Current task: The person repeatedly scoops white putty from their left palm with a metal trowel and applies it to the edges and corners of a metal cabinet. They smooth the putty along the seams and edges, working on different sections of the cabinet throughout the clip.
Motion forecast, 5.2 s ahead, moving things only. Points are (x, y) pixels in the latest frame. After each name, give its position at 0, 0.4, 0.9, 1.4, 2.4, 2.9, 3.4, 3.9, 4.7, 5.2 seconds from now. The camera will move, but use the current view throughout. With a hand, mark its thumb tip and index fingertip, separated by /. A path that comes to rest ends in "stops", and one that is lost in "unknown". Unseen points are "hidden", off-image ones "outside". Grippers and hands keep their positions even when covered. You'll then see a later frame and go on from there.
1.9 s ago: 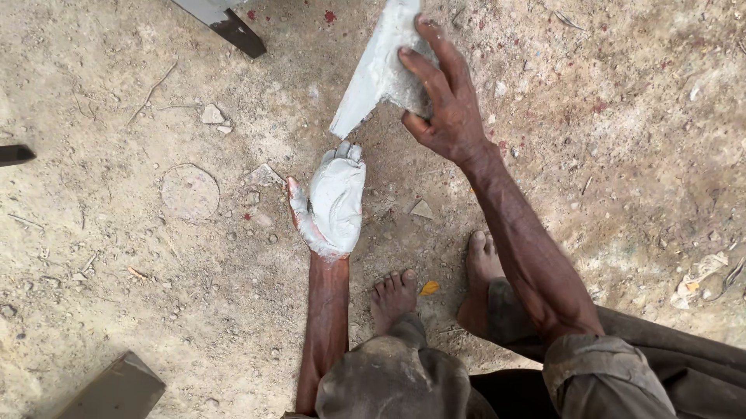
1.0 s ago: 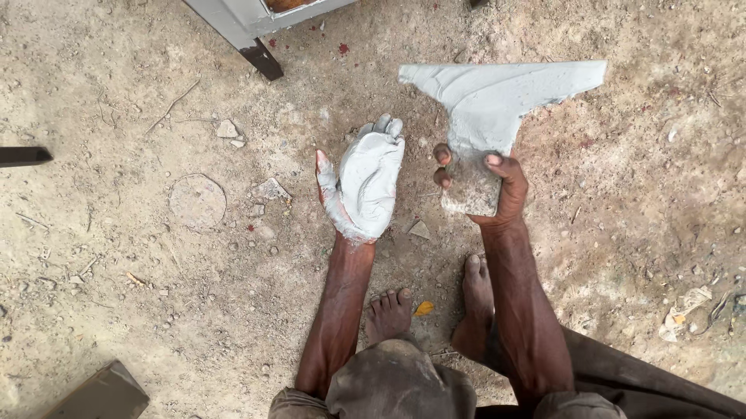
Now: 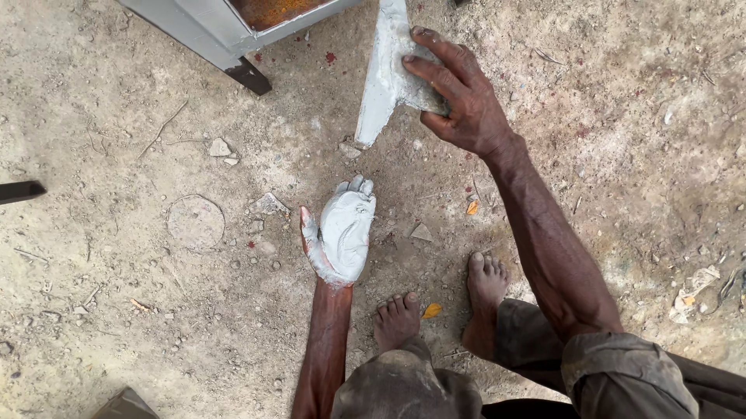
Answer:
T-shaped metal trowel: (396, 72) (502, 87) (449, 159) (357, 236) (352, 178) (336, 202) (422, 176) (350, 218) outside hidden
lump of white putty: (347, 232) (359, 214) (319, 202) (321, 204) (332, 159) (268, 196) (305, 196) (333, 149) (327, 179) (309, 166)
left hand: (299, 208)/(345, 182) (305, 192)/(354, 160) (253, 176)/(317, 134) (282, 143)/(339, 133) (200, 176)/(262, 138) (185, 210)/(248, 138) (225, 186)/(300, 127) (300, 115)/(342, 106) (295, 134)/(343, 125) (271, 110)/(322, 101)
right hand: (431, 103)/(416, 62) (485, 140)/(494, 98) (467, 194)/(448, 155) (394, 232)/(340, 222) (374, 244)/(350, 179) (372, 252)/(344, 197) (452, 205)/(412, 174) (394, 262)/(368, 211) outside unknown

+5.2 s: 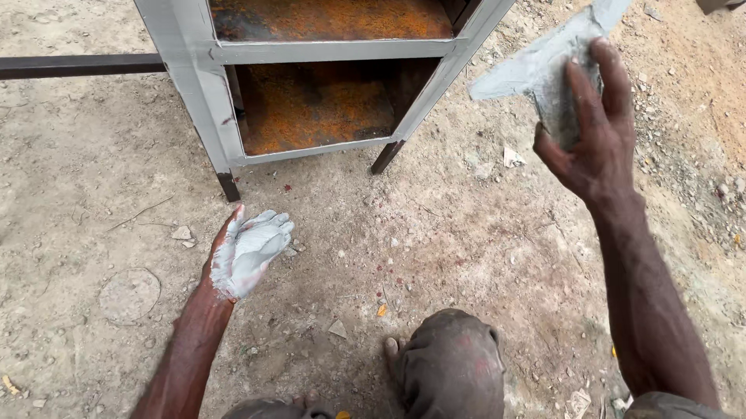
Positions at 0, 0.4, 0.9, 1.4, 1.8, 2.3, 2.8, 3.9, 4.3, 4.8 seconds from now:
T-shaped metal trowel: (557, 70) (528, 2) (515, 9) (508, 7) (504, 4) (530, 6) (433, 224) (518, 9) (551, 9) (484, 43)
lump of white putty: (253, 253) (294, 234) (362, 190) (389, 217) (392, 222) (399, 226) (402, 216) (381, 232) stops
left hand: (238, 206)/(274, 212) (280, 186)/(306, 193) (366, 145)/(378, 160) (368, 181)/(394, 182) (368, 189)/(393, 186) (381, 190)/(404, 191) (399, 173)/(399, 179) (368, 197)/(384, 199) stops
right hand: (548, 125)/(570, 69) (580, 37)/outside (583, 34)/(561, 3) (570, 35)/(551, 4) (567, 27)/outside (576, 30)/(562, 3) (457, 250)/(433, 222) (573, 25)/outside (601, 41)/(589, 7) (528, 67)/(511, 42)

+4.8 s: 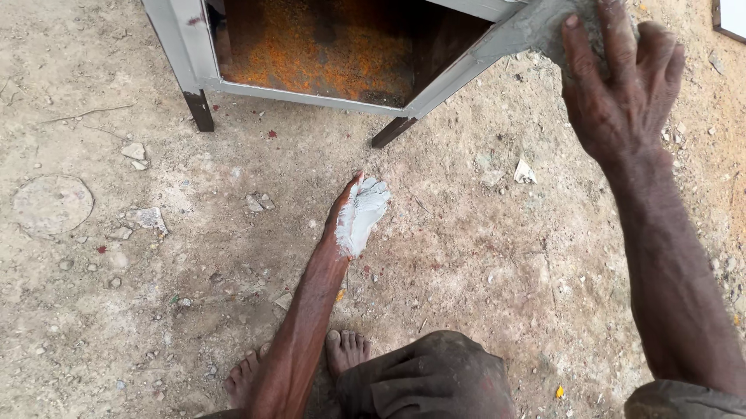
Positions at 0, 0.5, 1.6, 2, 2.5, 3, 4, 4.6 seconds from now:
T-shaped metal trowel: (548, 29) (540, 33) (374, 215) (421, 216) (502, 128) (492, 79) (504, 172) (387, 234)
lump of white putty: (365, 215) (368, 224) (358, 185) (366, 186) (339, 201) (352, 212) (351, 207) (335, 206)
left hand: (359, 175)/(375, 182) (364, 187)/(380, 194) (317, 170)/(363, 149) (340, 151)/(374, 141) (320, 157)/(349, 157) (334, 173)/(356, 175) (329, 176)/(361, 170) (283, 187)/(334, 160)
right hand: (587, 76)/(581, 37) (584, 68)/(573, 29) (393, 261)/(391, 215) (414, 256)/(420, 207) (493, 175)/(511, 138) (542, 99)/(521, 67) (521, 206)/(505, 168) (393, 268)/(390, 228)

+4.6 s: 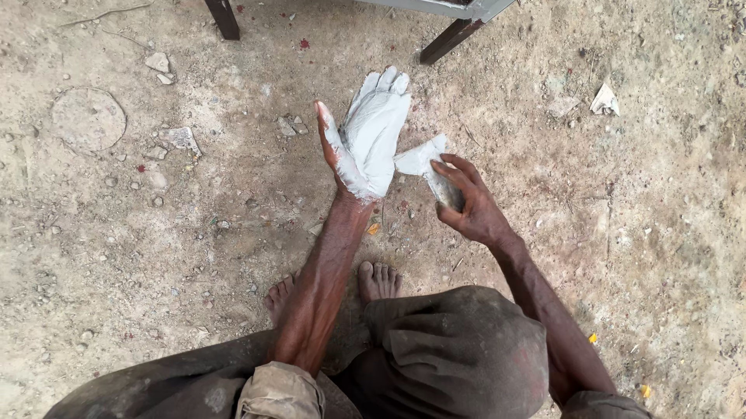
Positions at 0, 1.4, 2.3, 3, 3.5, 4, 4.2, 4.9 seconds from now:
T-shaped metal trowel: (431, 169) hidden (567, 24) hidden hidden (555, 91) (493, 153) (481, 155)
lump of white putty: (375, 134) (385, 151) (390, 164) (379, 168) (372, 174) (375, 152) (390, 173) (387, 169)
left hand: (317, 108)/(377, 78) (368, 109)/(390, 114) (381, 124)/(398, 130) (368, 127)/(385, 134) (363, 134)/(378, 142) (359, 118)/(379, 113) (350, 137)/(399, 123) (335, 138)/(391, 119)
right hand: (435, 206)/(435, 162) (612, 30)/outside (602, 55)/(594, 23) (553, 50)/(530, 22) (562, 44)/(540, 24) (550, 119)/(562, 78) (521, 188)/(487, 160) (497, 200)/(479, 156)

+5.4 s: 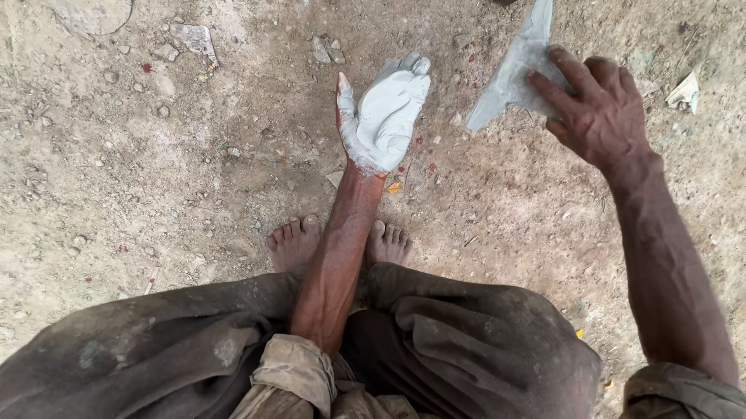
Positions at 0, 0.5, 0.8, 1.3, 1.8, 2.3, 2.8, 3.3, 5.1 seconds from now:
T-shaped metal trowel: (525, 72) (558, 54) (559, 134) (671, 81) outside outside outside (541, 52) outside
lump of white putty: (390, 113) (397, 120) (431, 135) (392, 95) (388, 101) (386, 113) (360, 121) (365, 119) (390, 108)
left hand: (338, 76)/(399, 56) (351, 81)/(400, 66) (389, 91)/(457, 87) (350, 35)/(415, 28) (357, 42)/(411, 37) (356, 57)/(407, 56) (325, 72)/(375, 70) (339, 63)/(378, 60) (364, 53)/(409, 49)
right hand: (557, 120)/(537, 85) (600, 93)/(574, 57) (559, 179)/(544, 130) (647, 123)/(671, 75) unknown

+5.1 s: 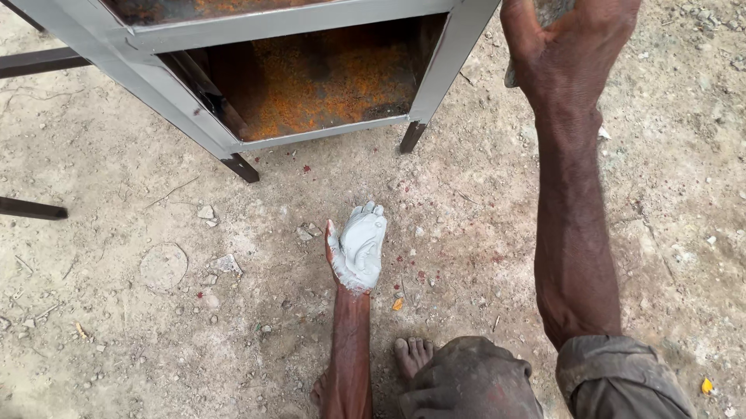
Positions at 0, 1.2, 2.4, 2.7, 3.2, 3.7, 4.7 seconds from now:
T-shaped metal trowel: (548, 14) (393, 258) (471, 110) (463, 219) (446, 102) (513, 109) (573, 181)
lump of white putty: (362, 247) (365, 234) (367, 239) (392, 243) (368, 241) (377, 233) (376, 241)
left hand: (327, 223)/(359, 204) (322, 233)/(355, 203) (322, 222)/(357, 194) (340, 220)/(392, 187) (317, 220)/(365, 188) (324, 212)/(371, 176) (332, 220)/(371, 195)
right hand: (512, 11)/outside (418, 294)/(401, 252) (536, 148)/(493, 105) (491, 244)/(451, 211) (476, 147)/(463, 104) (489, 169)/(494, 118) (587, 213)/(571, 192)

